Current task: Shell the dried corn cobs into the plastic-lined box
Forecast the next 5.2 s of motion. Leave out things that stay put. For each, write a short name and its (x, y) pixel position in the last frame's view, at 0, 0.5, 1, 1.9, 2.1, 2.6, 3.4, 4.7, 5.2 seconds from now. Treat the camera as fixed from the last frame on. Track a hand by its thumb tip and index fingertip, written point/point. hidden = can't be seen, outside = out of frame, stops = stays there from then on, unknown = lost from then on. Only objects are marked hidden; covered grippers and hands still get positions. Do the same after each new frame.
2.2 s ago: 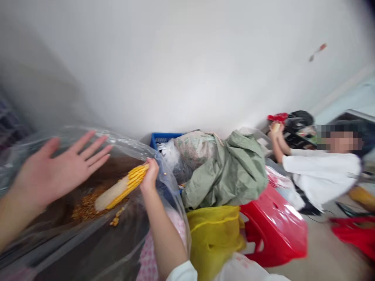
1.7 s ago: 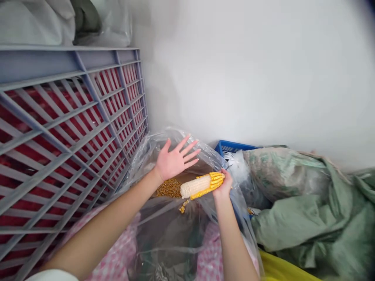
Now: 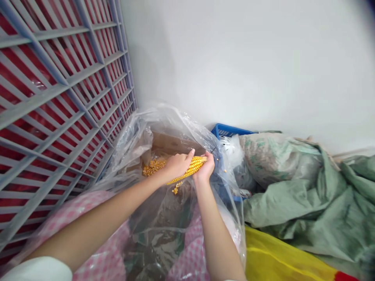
left hand: (195, 151)/(190, 164) (188, 142)/(188, 157) (193, 146)/(190, 163) (194, 144)/(192, 162) (196, 146)/(192, 162) (195, 144)/(191, 161) (191, 141)/(191, 159) (198, 147)/(191, 159) (199, 148)/(191, 159)

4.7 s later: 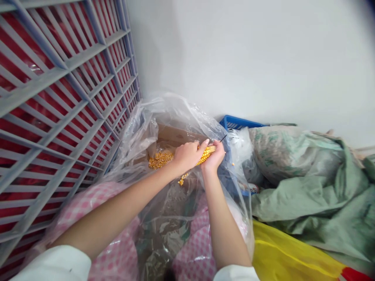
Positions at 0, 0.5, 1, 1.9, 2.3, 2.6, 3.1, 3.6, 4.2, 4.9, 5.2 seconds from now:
dried yellow corn cob: (199, 158) (198, 158) (194, 159) (193, 163) (193, 162) (196, 159) (194, 158) stops
left hand: (209, 140)/(200, 152) (211, 142)/(200, 152) (204, 135)/(198, 152) (206, 140)/(201, 153) (207, 139)/(200, 154) (207, 139)/(197, 153) (202, 134)/(199, 153) (202, 138)/(196, 150) (203, 138)/(197, 153) (202, 133)/(198, 150) (203, 134)/(198, 152)

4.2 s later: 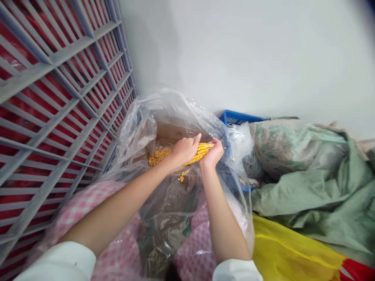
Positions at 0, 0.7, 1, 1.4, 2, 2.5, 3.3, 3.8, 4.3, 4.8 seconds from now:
left hand: (201, 134)/(196, 149) (199, 129)/(196, 147) (200, 130)/(196, 148) (202, 130)/(199, 149) (201, 130)/(199, 149) (205, 132)/(204, 150) (201, 131)/(202, 149) (207, 131)/(208, 150) (206, 135)/(202, 149) (204, 134)/(202, 150)

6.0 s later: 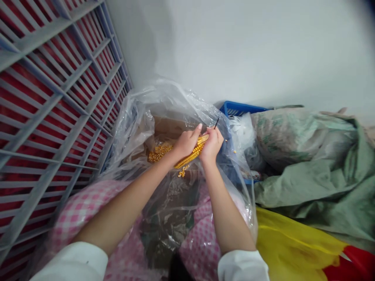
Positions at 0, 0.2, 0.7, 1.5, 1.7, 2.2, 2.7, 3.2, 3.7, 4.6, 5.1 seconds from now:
dried yellow corn cob: (193, 152) (193, 150) (191, 150) (194, 151) (193, 152) (193, 151) (193, 150) (196, 152) (195, 151) (194, 150) (196, 141)
thin black pick tool: (216, 123) (223, 124) (216, 123) (221, 123) (222, 123) (223, 122) (218, 123) (215, 125) (220, 124) (219, 123) (223, 120)
left hand: (202, 126)/(201, 144) (199, 127)/(199, 137) (198, 123)/(200, 141) (202, 125)/(202, 144) (200, 122)/(206, 144) (201, 123)/(206, 145) (205, 123)/(206, 143) (205, 125)/(204, 144) (203, 122)/(207, 145) (203, 124)/(202, 143) (199, 123)/(198, 138)
right hand: (211, 129)/(208, 135) (215, 129)/(213, 135) (209, 128)/(207, 134) (212, 128)/(211, 134) (213, 128)/(211, 135) (215, 127)/(213, 134) (209, 126)/(207, 135) (208, 129)/(206, 138) (211, 128)/(210, 136) (210, 128)/(209, 134) (220, 120)/(211, 131)

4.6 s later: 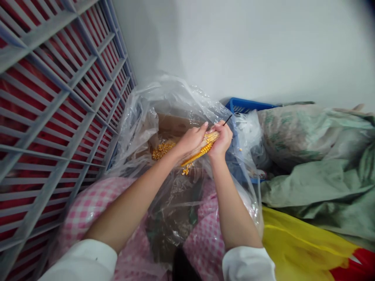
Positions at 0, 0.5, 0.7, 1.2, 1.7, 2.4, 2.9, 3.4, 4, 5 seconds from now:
dried yellow corn cob: (200, 148) (202, 139) (205, 140) (205, 141) (203, 141) (205, 142) (199, 146) (203, 144) (209, 142) (211, 137)
thin black pick tool: (227, 120) (231, 117) (232, 121) (237, 122) (230, 122) (234, 121) (237, 121) (241, 119) (239, 123) (260, 125)
left hand: (210, 122)/(208, 141) (205, 120)/(204, 136) (207, 123)/(205, 140) (208, 124)/(211, 138) (206, 129)/(208, 136) (214, 133)/(210, 141) (210, 132)/(214, 140) (203, 121)/(211, 144) (219, 134)/(213, 137) (171, 107)/(181, 113)
right hand: (218, 126)/(216, 132) (228, 118)/(219, 129) (226, 120)/(219, 132) (228, 121)/(222, 133) (223, 121)/(217, 133) (225, 122)/(220, 131) (228, 121)/(223, 133) (230, 118)/(227, 133) (228, 123)/(227, 135) (248, 123)/(239, 135)

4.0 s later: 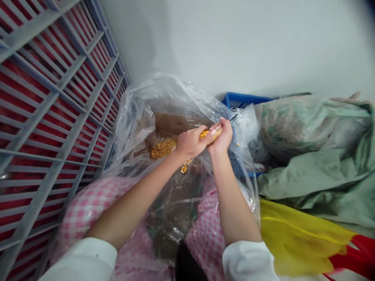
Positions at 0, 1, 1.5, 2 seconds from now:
dried yellow corn cob: (204, 138) (205, 132) (181, 133) (170, 119)
thin black pick tool: (233, 118) (253, 118) hidden hidden
left hand: (213, 129)/(208, 133) (164, 105)/(175, 110) (173, 123)/(181, 124) unknown
right hand: (223, 118)/(221, 130) (241, 117)/(233, 129) (197, 122)/(194, 137) (187, 122)/(183, 136)

